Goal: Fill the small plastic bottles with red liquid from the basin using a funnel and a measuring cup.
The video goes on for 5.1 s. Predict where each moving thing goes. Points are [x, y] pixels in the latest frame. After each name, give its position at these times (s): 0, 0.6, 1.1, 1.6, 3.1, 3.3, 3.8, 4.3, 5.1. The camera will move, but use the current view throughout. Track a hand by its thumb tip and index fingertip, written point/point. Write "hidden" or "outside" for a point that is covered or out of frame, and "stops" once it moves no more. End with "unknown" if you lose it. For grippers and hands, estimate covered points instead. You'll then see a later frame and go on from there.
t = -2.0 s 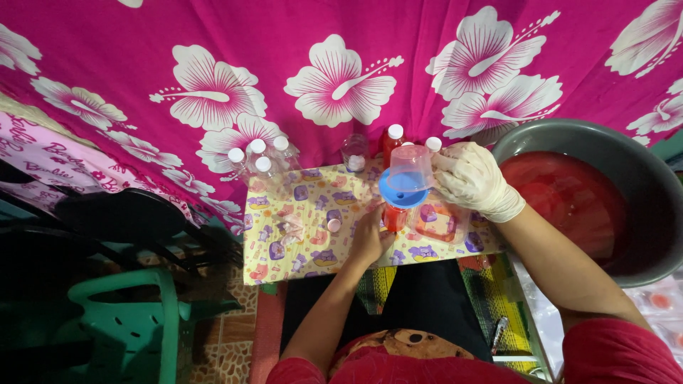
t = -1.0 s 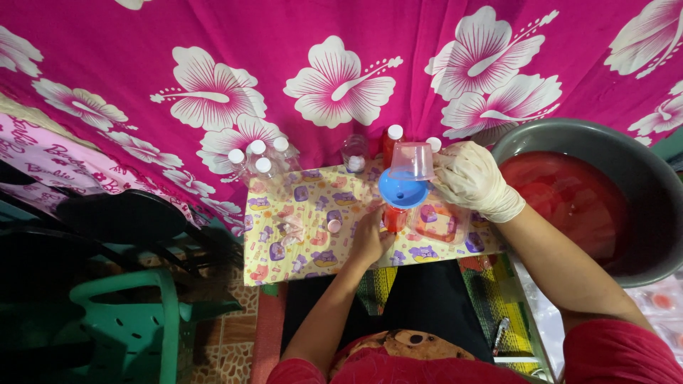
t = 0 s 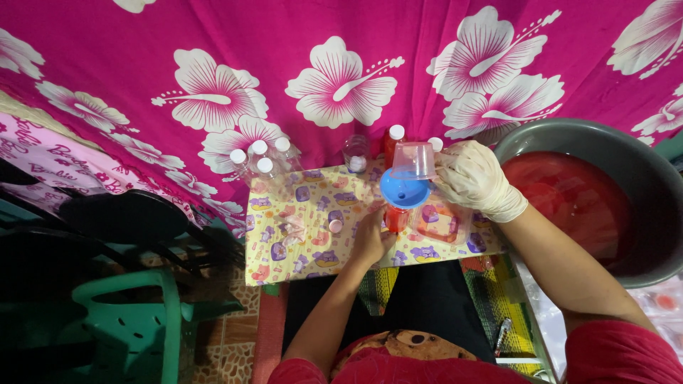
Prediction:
clear plastic measuring cup: [414, 161] [415, 159] [422, 150] [422, 154] [422, 163] [422, 162] [420, 163] [421, 156] [428, 148]
right hand: [429, 179]/[431, 169] [431, 176]/[437, 169] [434, 170]/[440, 170] [434, 170]/[437, 168] [439, 176]/[446, 166] [439, 181]/[445, 169] [438, 181]/[443, 170] [437, 175]/[442, 172] [442, 168]/[444, 170]

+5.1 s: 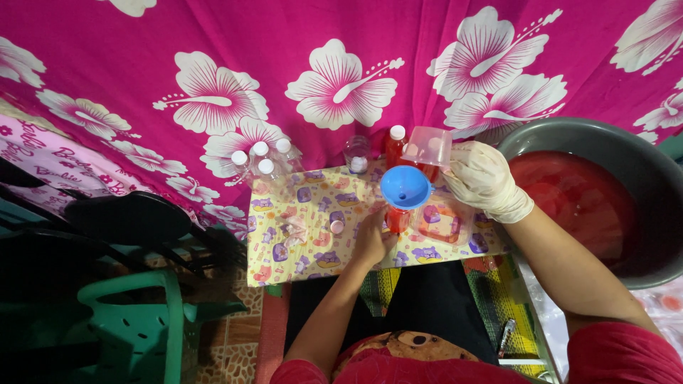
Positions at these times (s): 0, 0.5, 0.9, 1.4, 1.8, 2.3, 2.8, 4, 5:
clear plastic measuring cup: [429, 147] [431, 147] [434, 145] [433, 146] [428, 153] [419, 163] [417, 165] [420, 155] [418, 158]

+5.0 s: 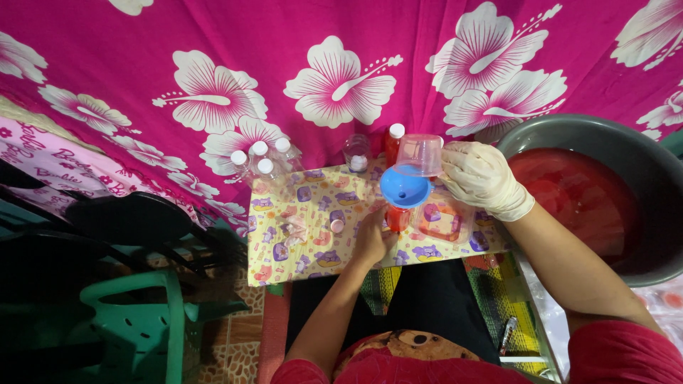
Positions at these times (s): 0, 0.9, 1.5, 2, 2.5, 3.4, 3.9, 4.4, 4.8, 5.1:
clear plastic measuring cup: [419, 156] [418, 156] [420, 154] [443, 137] [548, 150] [534, 162] [530, 165] stops
right hand: [438, 173]/[442, 168] [436, 171]/[439, 167] [437, 170]/[438, 168] [455, 139]/[456, 147] [568, 143]/[571, 145] [554, 142]/[550, 178] [547, 174]/[558, 178] [547, 176]/[556, 179] [532, 160]/[537, 167] [541, 164]/[548, 169]

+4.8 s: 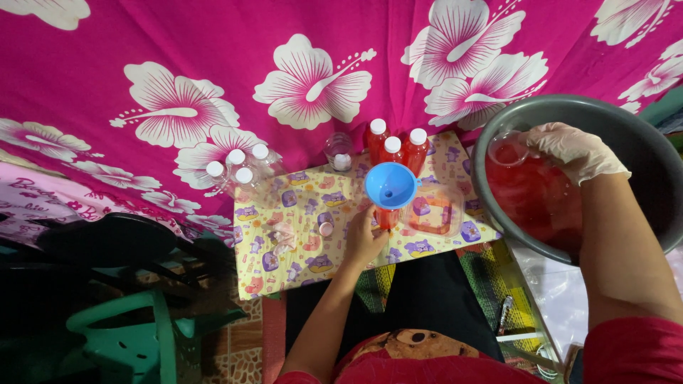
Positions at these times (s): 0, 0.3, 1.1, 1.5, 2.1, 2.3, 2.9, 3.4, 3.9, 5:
clear plastic measuring cup: [508, 149] [509, 150] [515, 139] [518, 139] [523, 139] [525, 139] [525, 139] [506, 153] [535, 142] [527, 145]
right hand: [511, 142]/[517, 150] [521, 146]/[528, 151] [528, 132]/[526, 144] [519, 123]/[536, 147] [533, 131]/[542, 143] [533, 136]/[548, 142] [516, 134]/[514, 141] [517, 150]/[511, 153] [525, 133]/[548, 145] [524, 131]/[538, 146]

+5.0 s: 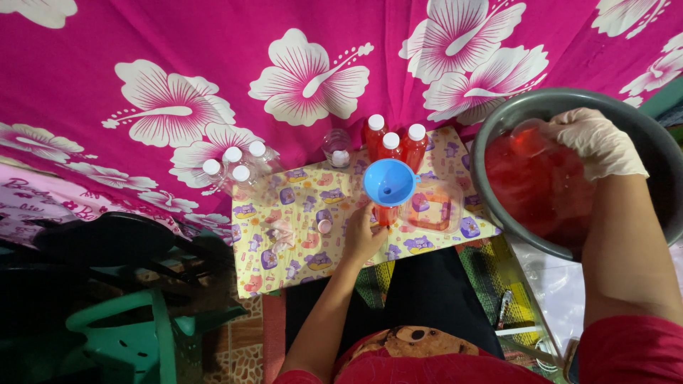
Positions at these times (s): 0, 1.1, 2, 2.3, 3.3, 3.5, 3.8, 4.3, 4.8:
clear plastic measuring cup: [529, 139] [525, 141] [554, 113] stops
right hand: [526, 125]/[540, 140] [548, 140]/[539, 131] [582, 110]/[584, 109] [580, 103]/[588, 112] [580, 101]/[590, 112] [580, 101]/[592, 113] [576, 101]/[587, 108] stops

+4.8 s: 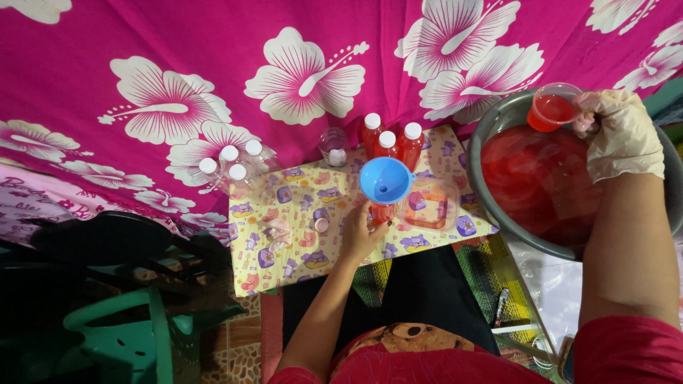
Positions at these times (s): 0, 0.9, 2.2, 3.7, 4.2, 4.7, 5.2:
clear plastic measuring cup: [553, 108] [556, 106] [447, 99] [391, 157] stops
right hand: [575, 98]/[586, 109] [579, 99]/[586, 105] [468, 83]/[473, 92] [405, 145]/[419, 163] [405, 141]/[421, 162] [402, 142]/[417, 162] [401, 143]/[415, 162]

